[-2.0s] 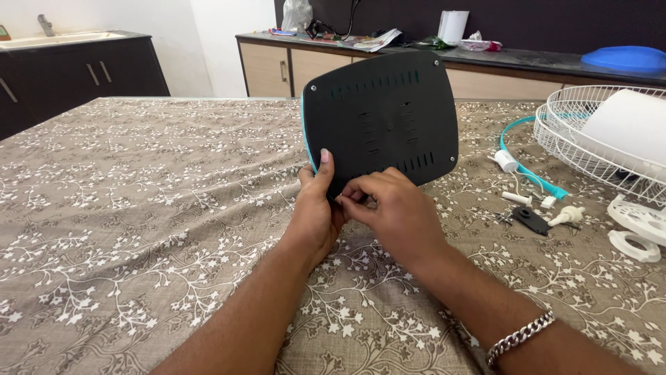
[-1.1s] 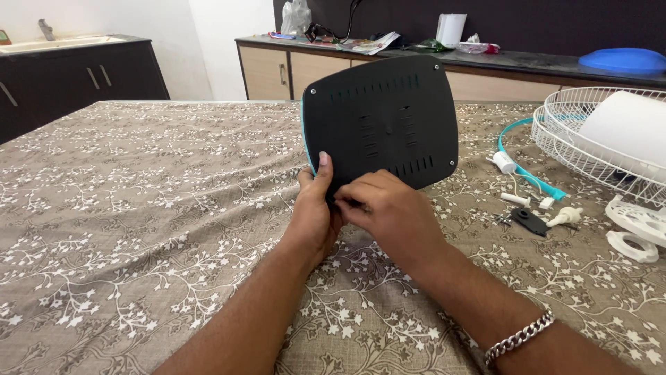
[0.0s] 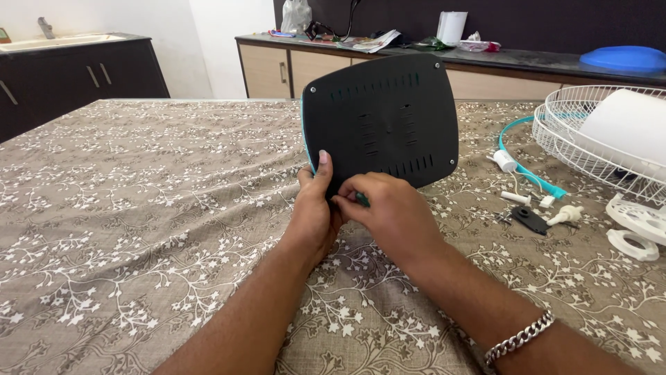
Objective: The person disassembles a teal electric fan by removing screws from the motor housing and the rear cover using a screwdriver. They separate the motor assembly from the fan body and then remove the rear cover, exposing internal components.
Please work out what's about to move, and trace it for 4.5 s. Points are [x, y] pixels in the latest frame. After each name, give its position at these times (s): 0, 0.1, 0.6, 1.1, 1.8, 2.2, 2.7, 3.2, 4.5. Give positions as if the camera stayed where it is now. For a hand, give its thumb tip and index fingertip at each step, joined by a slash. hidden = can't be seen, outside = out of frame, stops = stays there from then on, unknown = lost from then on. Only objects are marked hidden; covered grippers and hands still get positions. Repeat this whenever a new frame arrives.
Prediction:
teal fan body with black base cover: [383, 127] [383, 128] [382, 128] [371, 122] [359, 134] [362, 145] [354, 161] [360, 160] [376, 165]
green screwdriver: [361, 199] [358, 201] [358, 202] [413, 162] [508, 194] [552, 181] [445, 159] [427, 115] [342, 139]
small silver screw: hidden [338, 198] [361, 179] [381, 162] hidden hidden hidden hidden hidden
left hand: [319, 154]/[332, 164] [319, 153]/[332, 163] [319, 153]/[332, 164] [304, 148]/[321, 155] [282, 145]/[301, 156] [288, 153]/[310, 163] [298, 169]/[283, 171] [311, 135]/[293, 131] [314, 137]/[306, 117]
right hand: [336, 203]/[346, 198] [339, 206]/[343, 197] [337, 209]/[343, 200] [388, 167]/[385, 160] [485, 207]/[477, 197] [529, 120]/[511, 117] [452, 118]/[439, 118] [437, 69]/[407, 61] [325, 146]/[333, 127]

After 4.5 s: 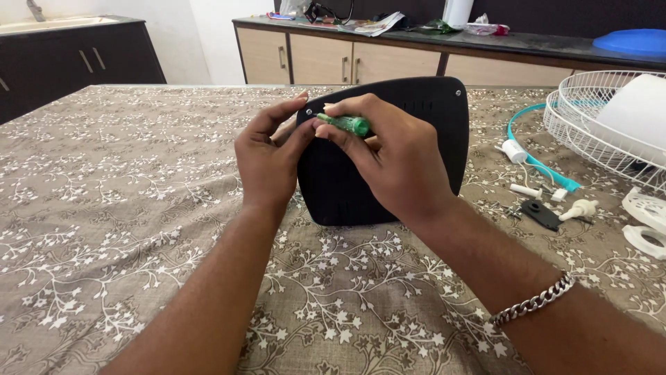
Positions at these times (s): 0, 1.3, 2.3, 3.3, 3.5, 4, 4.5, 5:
green screwdriver: [343, 123] hidden hidden hidden [308, 118] [309, 122] [313, 138] [311, 123]
left hand: [312, 121]/[303, 99] [300, 117]/[293, 87] [294, 124]/[304, 106] [302, 122]/[303, 100] [302, 123]/[301, 99] [301, 123]/[300, 98] [308, 124]/[304, 95] [304, 120]/[302, 96]
right hand: [323, 130]/[333, 109] [310, 132]/[289, 115] [291, 149]/[272, 133] [304, 149]/[289, 127] [309, 150]/[291, 127] [300, 147]/[279, 122] [308, 147]/[285, 124] [312, 153]/[288, 132]

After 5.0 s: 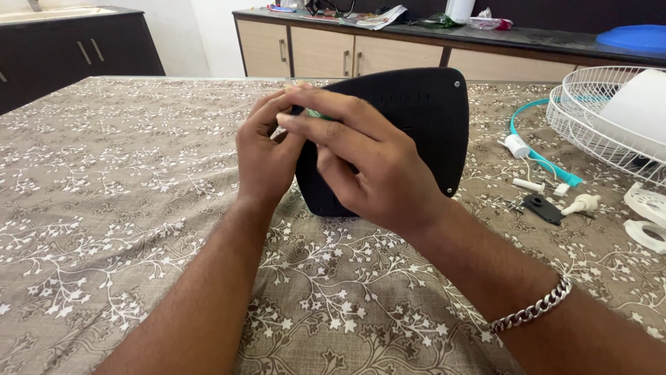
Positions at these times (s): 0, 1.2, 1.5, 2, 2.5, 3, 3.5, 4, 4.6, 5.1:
teal fan body with black base cover: [380, 144] [380, 145] [378, 145] [383, 144] [383, 144] [383, 144] [385, 147] [376, 147] [381, 89] [331, 102]
green screwdriver: [313, 114] [345, 95] [354, 90] [404, 112] [460, 153] [516, 173] [513, 179] [516, 146] [466, 151] [465, 149]
left hand: [305, 113]/[304, 89] [305, 113]/[308, 98] [310, 111]/[309, 98] [374, 126]/[366, 94] [434, 175]/[428, 128] [326, 117]/[286, 98] [317, 121]/[277, 112] [340, 185]/[309, 159] [382, 145]/[383, 146] [397, 145]/[388, 150]
right hand: [313, 144]/[291, 122] [318, 145]/[293, 123] [334, 108]/[336, 75] [370, 115]/[367, 113] [431, 168]/[428, 169] [498, 191]/[496, 186] [500, 197]/[493, 195] [477, 159]/[475, 156] [439, 140]/[439, 171] [511, 102]/[466, 140]

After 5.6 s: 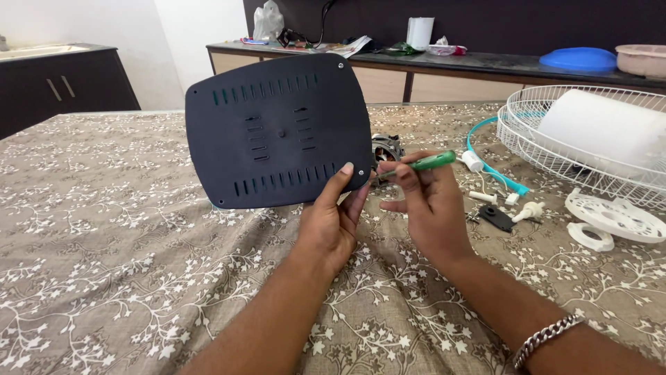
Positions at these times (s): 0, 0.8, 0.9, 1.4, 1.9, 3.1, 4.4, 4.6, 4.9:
green screwdriver: [419, 165] [405, 175] [405, 173] [396, 171] [389, 172] [395, 165] [392, 168] [392, 174] [387, 176]
right hand: [404, 169]/[403, 160] [381, 176]/[400, 171] [381, 176]/[398, 170] [379, 177]/[398, 148] [381, 178]/[380, 149] [395, 178]/[396, 147] [397, 179]/[397, 143] [386, 177]/[386, 147] [380, 180]/[378, 155]

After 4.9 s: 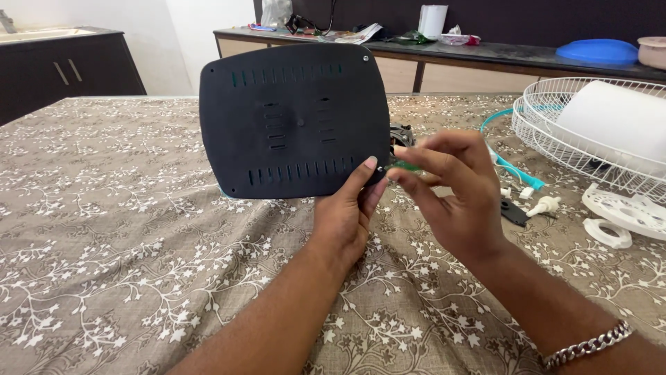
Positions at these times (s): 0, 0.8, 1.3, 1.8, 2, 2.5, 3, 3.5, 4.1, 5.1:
teal fan body with black base cover: [297, 121] [297, 124] [312, 133] [316, 132] [316, 129] [315, 132] [315, 130] [314, 129] [313, 131] [311, 168]
green screwdriver: [406, 166] [471, 132] [407, 183] [405, 181] [412, 174] [409, 183] [429, 167] [485, 177] [491, 164] [420, 157]
small silver screw: [380, 169] [381, 167] [383, 174] [386, 181] [387, 184] [394, 175] [400, 168] hidden hidden hidden
left hand: [371, 163]/[365, 157] [368, 164]/[368, 162] [371, 175]/[375, 174] [380, 177]/[381, 175] [380, 177]/[379, 177] [360, 163]/[371, 173] [350, 160]/[367, 181] [350, 160]/[364, 179] [352, 161]/[362, 181] [411, 121]/[403, 80]
right hand: [399, 169]/[399, 144] [446, 130]/[442, 126] [383, 178]/[401, 195] [387, 188]/[403, 181] [387, 189]/[402, 174] [382, 183]/[400, 186] [404, 174]/[407, 168] [465, 189]/[469, 186] [462, 169]/[468, 182] [403, 149]/[395, 153]

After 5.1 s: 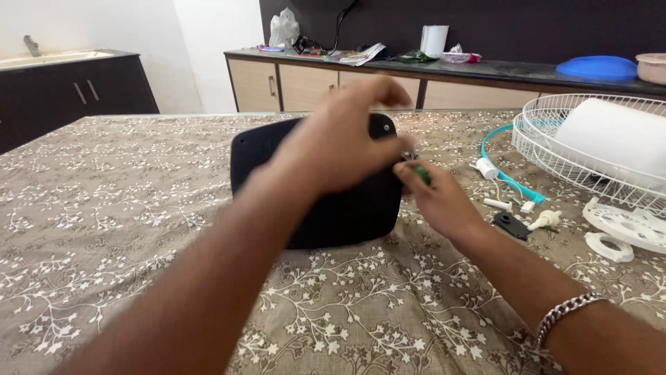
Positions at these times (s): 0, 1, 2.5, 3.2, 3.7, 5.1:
green screwdriver: [421, 174] [419, 137] [407, 138] [415, 126] stops
left hand: [410, 141]/[403, 104] [388, 148]/[390, 117] [391, 142]/[391, 124] [392, 147]/[386, 126] [390, 144]/[387, 124] [387, 142]/[382, 128]
right hand: [405, 166]/[398, 171] [399, 142]/[414, 129] [391, 147]/[401, 104] [405, 132]/[409, 92] [422, 135]/[427, 98] [414, 136]/[417, 104]

